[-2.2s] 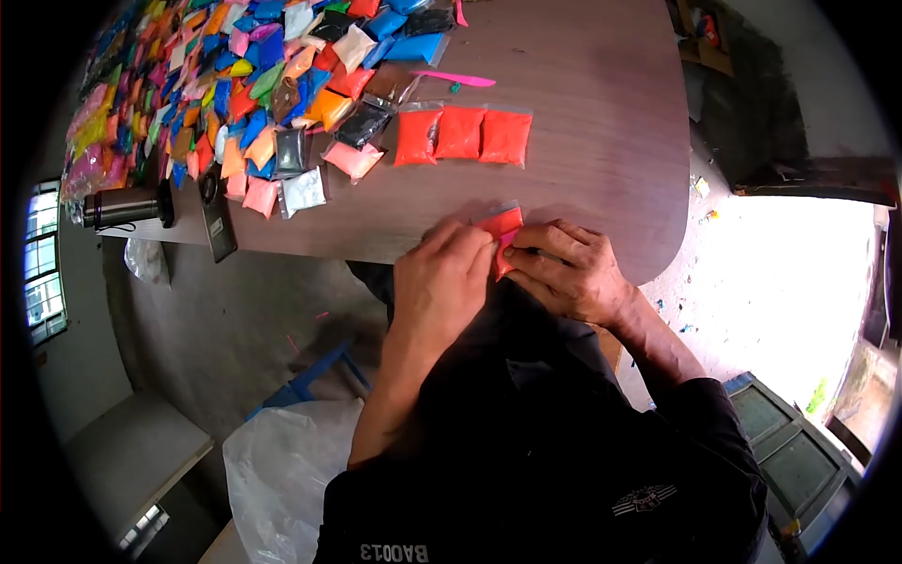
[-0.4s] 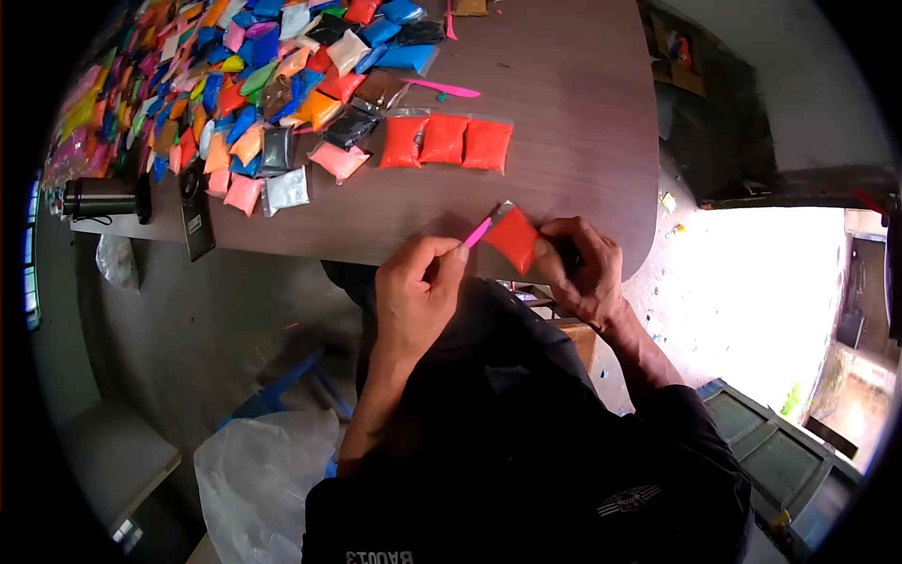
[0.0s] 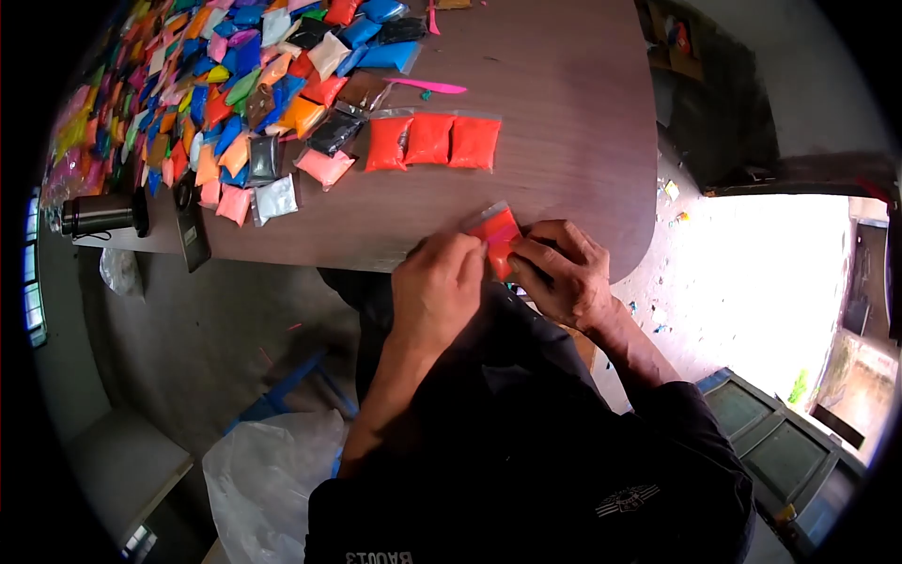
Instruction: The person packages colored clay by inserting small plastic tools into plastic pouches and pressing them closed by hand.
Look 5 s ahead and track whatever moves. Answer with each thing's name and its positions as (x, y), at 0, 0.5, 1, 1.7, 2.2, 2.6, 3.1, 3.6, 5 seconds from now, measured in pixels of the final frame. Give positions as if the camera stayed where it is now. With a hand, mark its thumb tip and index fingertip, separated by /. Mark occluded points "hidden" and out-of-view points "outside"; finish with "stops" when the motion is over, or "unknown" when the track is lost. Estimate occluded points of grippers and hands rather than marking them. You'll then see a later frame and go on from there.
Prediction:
pink plastic clay knife: (496, 238) (511, 230) (515, 232) (454, 221) (458, 223) (491, 234) (520, 234) (497, 223) (484, 250)
left hand: (479, 247)/(474, 245) (489, 238)/(484, 237) (495, 235)/(484, 244) (443, 232)/(433, 234) (445, 238)/(437, 240) (473, 239)/(465, 241) (501, 237)/(492, 246) (483, 233)/(473, 240) (471, 263)/(462, 268)

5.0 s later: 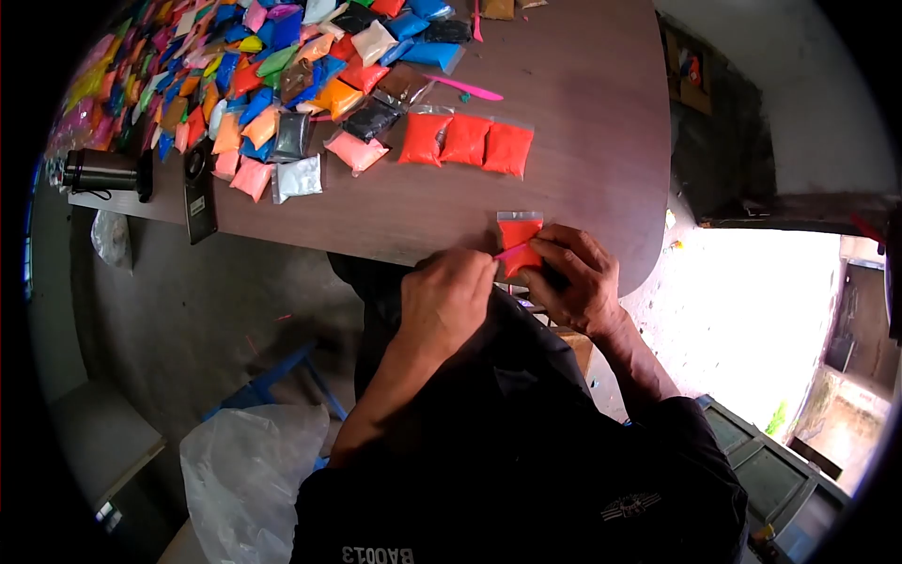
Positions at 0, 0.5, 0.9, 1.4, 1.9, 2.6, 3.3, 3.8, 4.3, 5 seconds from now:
red clay pouch: (519, 243) (519, 242) (494, 161) (424, 135) stops
pink plastic clay knife: (509, 252) (388, 198) (387, 199) (386, 198) (384, 197) (368, 213) stops
red clay pouch: (196, 127) (196, 127) (196, 127) (196, 127) (196, 127) (196, 127) (190, 116) (181, 99) (455, 222) (476, 224)
left hand: (497, 264)/(487, 268) (378, 215)/(369, 219) (377, 216)/(367, 218) (376, 216)/(367, 217) (371, 212)/(364, 211) (212, 155)/(208, 156) (191, 123)/(183, 128) (161, 103)/(171, 95) (436, 217)/(439, 199) (480, 235)/(470, 224)
right hand: (529, 271)/(539, 243) (528, 271)/(531, 242) (496, 196)/(500, 167) (425, 158)/(427, 129) (424, 157)/(426, 124) (429, 243)/(423, 228) (429, 231)/(422, 215) (429, 231)/(422, 217) (470, 223)/(470, 196) (490, 225)/(484, 214)

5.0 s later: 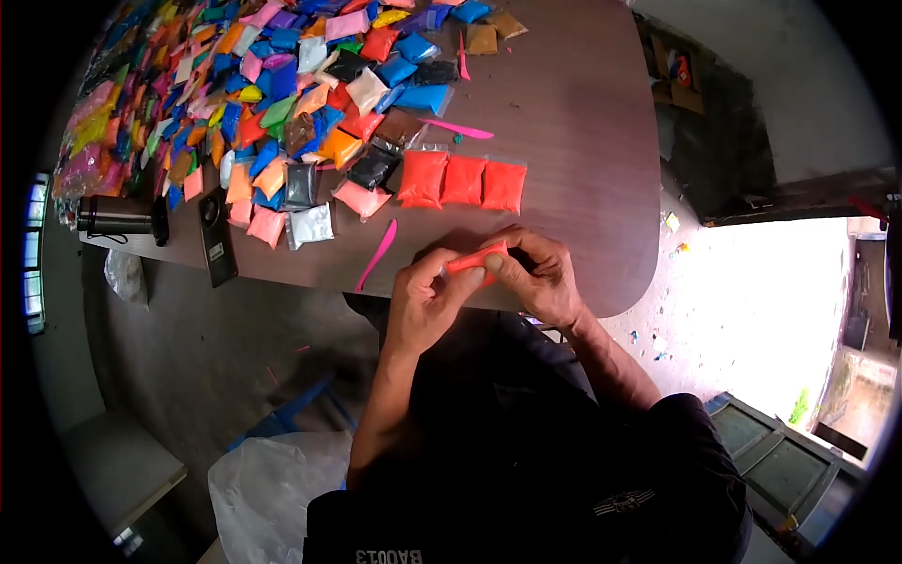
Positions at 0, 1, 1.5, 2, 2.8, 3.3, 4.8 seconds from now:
red clay pouch: (476, 261) (480, 283) (479, 267) (488, 265) (500, 270) (489, 274) (480, 262)
left hand: (480, 271)/(471, 260) (468, 263)/(468, 263) (471, 270)/(457, 274) (475, 275)/(460, 277) (477, 269)/(472, 266) (480, 277)/(475, 266) (482, 278)/(480, 246)
right hand: (489, 261)/(483, 251) (489, 257)/(487, 259) (486, 259)/(485, 257) (490, 260)/(486, 254) (503, 244)/(500, 256) (495, 257)/(484, 252) (483, 263)/(479, 254)

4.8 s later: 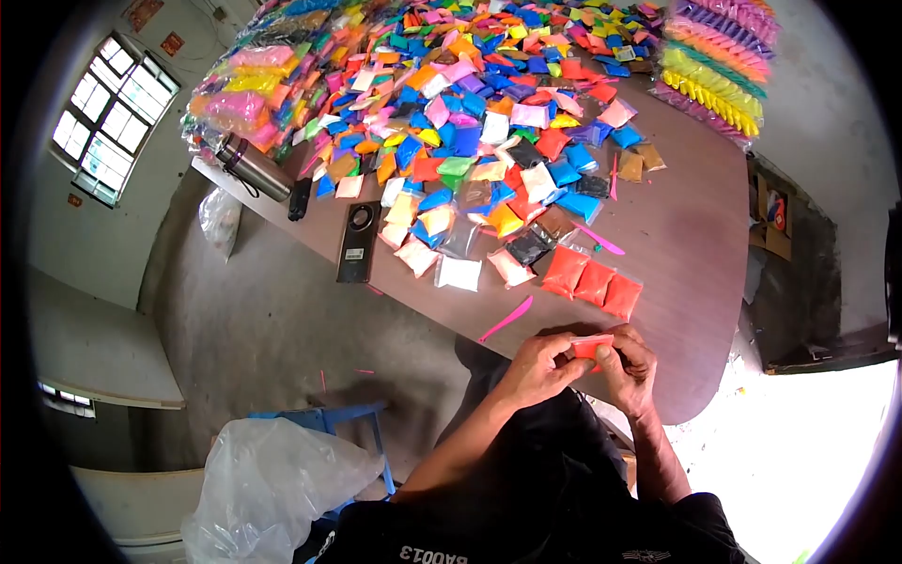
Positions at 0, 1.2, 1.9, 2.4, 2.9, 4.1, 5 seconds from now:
left hand: (587, 363)/(594, 338) (595, 362)/(589, 352) (582, 348)/(575, 349) (580, 346)/(582, 341) (581, 345)/(578, 345) (591, 352)/(591, 335) (592, 352)/(588, 341)

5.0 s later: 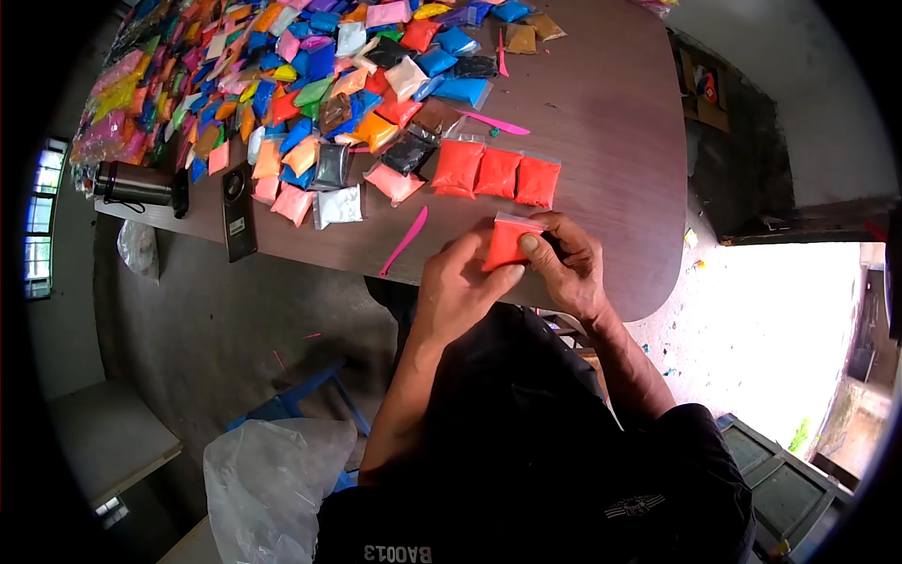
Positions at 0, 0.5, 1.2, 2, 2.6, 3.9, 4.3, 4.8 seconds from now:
red clay pouch: (510, 241) (511, 254) (498, 268) (502, 272) (499, 274) (504, 260) (506, 263) (498, 251)
left hand: (513, 258)/(505, 245) (511, 255)/(503, 251) (491, 246)/(491, 244) (495, 248)/(499, 247) (494, 249)/(497, 248) (484, 250)/(489, 249) (499, 256)/(499, 251) (495, 255)/(496, 243)
right hand: (523, 242)/(518, 230) (517, 247)/(517, 240) (510, 253)/(511, 248) (515, 246)/(513, 241) (508, 250)/(506, 248) (514, 249)/(514, 242) (516, 247)/(512, 241) (514, 249)/(509, 233)

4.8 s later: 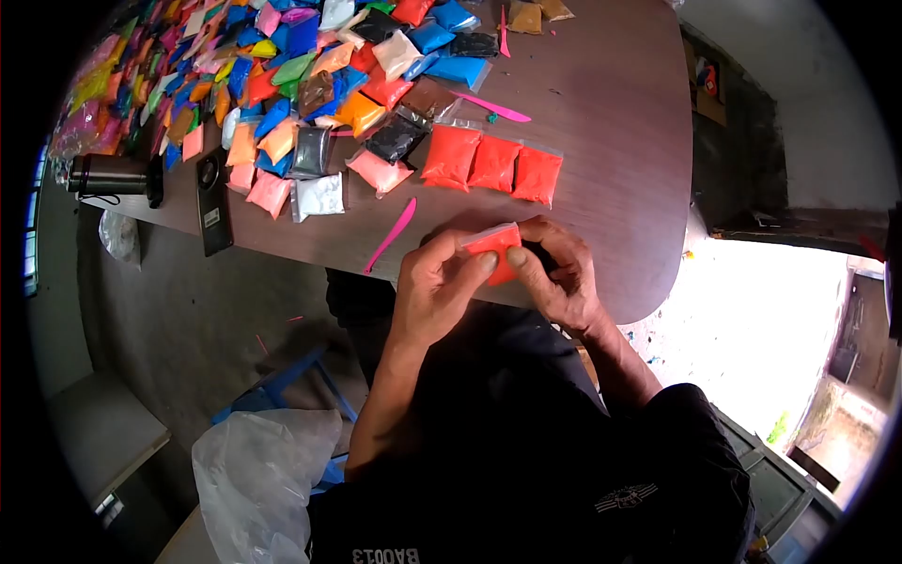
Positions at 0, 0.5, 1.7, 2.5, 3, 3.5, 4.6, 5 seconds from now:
pink plastic clay knife: (392, 234) (392, 234) (392, 234) (392, 234) (392, 234) (392, 234) (406, 227) (482, 259)
red clay pouch: (493, 252) (493, 243) (498, 228) (500, 251) (501, 262) (490, 265) (485, 255) (489, 256)
left hand: (491, 258)/(491, 242) (498, 261)/(494, 244) (496, 258)/(498, 239) (491, 256)/(488, 254) (489, 257)/(487, 253) (448, 251)/(436, 237) (393, 243)/(383, 243) (468, 274)/(464, 265)
right hand: (511, 251)/(506, 233) (509, 254)/(507, 228) (507, 252)/(505, 226) (504, 256)/(511, 247) (508, 255)/(508, 242) (501, 254)/(507, 229) (511, 297)/(506, 267) (508, 299)/(506, 268)

